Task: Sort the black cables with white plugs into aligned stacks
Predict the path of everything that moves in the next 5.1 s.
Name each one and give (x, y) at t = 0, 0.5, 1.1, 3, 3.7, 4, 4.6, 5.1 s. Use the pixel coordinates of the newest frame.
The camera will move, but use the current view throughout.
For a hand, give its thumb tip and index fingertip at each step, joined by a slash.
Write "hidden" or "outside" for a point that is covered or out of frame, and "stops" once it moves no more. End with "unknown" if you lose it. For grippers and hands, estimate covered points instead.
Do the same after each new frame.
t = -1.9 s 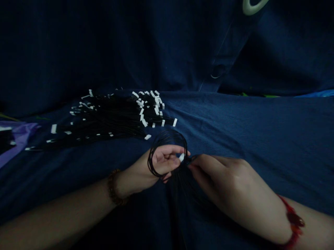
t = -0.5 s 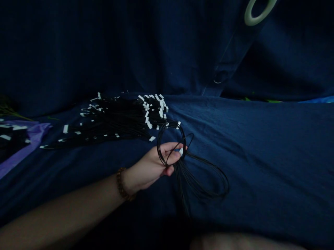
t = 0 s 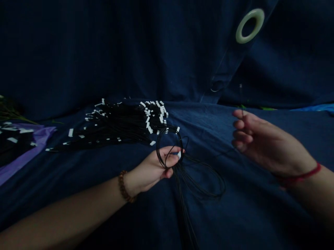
bundle of black cables with white plugs: (180, 157) (181, 158) (181, 158) (185, 163) (181, 157) stops
left hand: (183, 155)/(184, 152) (183, 159)/(187, 153) (183, 159)/(187, 153) (188, 161)/(189, 156) (184, 156)/(183, 149) (184, 156)/(183, 150) (182, 156)/(184, 149) (186, 157)/(186, 151)
right hand: (246, 113)/(229, 131) (208, 176)/(214, 194) (209, 175)/(215, 194) (198, 168)/(200, 173) (179, 179)/(178, 181) (185, 177)/(186, 186) (184, 177)/(181, 183) (183, 176)/(179, 182)

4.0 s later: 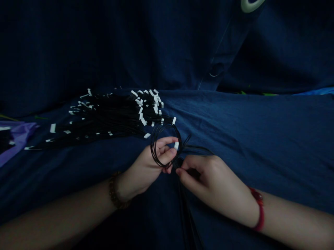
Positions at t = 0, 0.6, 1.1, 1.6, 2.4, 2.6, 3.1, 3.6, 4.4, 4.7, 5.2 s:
left hand: (181, 149)/(180, 142) (178, 149)/(181, 140) (183, 150)/(183, 143) (184, 149)/(182, 142) (178, 147)/(179, 141) (177, 149)/(180, 142) (182, 157)/(185, 147) (183, 156)/(186, 147) (183, 152)/(184, 146) (183, 152)/(182, 146) (181, 150)/(181, 144)
right hand: (182, 171)/(183, 180) (180, 171)/(178, 178) (179, 170)/(176, 176) (185, 166)/(185, 175) unknown

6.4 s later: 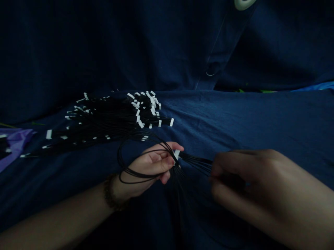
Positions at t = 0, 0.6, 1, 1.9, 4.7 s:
bundle of black cables with white plugs: (177, 158) (182, 163) (178, 156) (170, 151) (179, 157)
right hand: (217, 178)/(219, 192) (199, 172)/(200, 179) (207, 172)/(206, 180) unknown

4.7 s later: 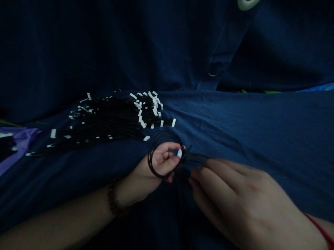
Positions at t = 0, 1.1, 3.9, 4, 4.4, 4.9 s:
left hand: (186, 158)/(184, 150) (179, 151)/(179, 145) unknown
right hand: (194, 183)/(196, 191) (179, 176)/(177, 186) (200, 163)/(202, 168) (210, 172)/(210, 177) (185, 184)/(182, 195) (196, 185)/(186, 190)

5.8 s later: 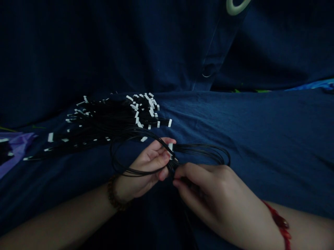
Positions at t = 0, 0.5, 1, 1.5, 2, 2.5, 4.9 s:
bundle of black cables with white plugs: (172, 152) (172, 151) (173, 152) (172, 151) (172, 152) (172, 153) (172, 159)
right hand: (181, 185)/(178, 188) (179, 170)/(175, 177) (179, 172)/(171, 178) (179, 173)/(174, 181) (181, 169)/(181, 182) (187, 166)/(183, 171) (206, 176)/(205, 185)

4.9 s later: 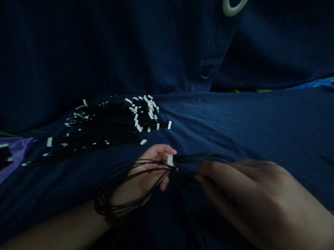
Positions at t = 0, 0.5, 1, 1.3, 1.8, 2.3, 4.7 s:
bundle of black cables with white plugs: (171, 163) (172, 165) (177, 162) (171, 156) stops
right hand: (207, 181)/(207, 190) (209, 181)/(207, 192) (195, 174)/(198, 187) (199, 175)/(199, 180) (182, 182)/(178, 186) (194, 173)/(185, 173) (203, 166)/(207, 173)

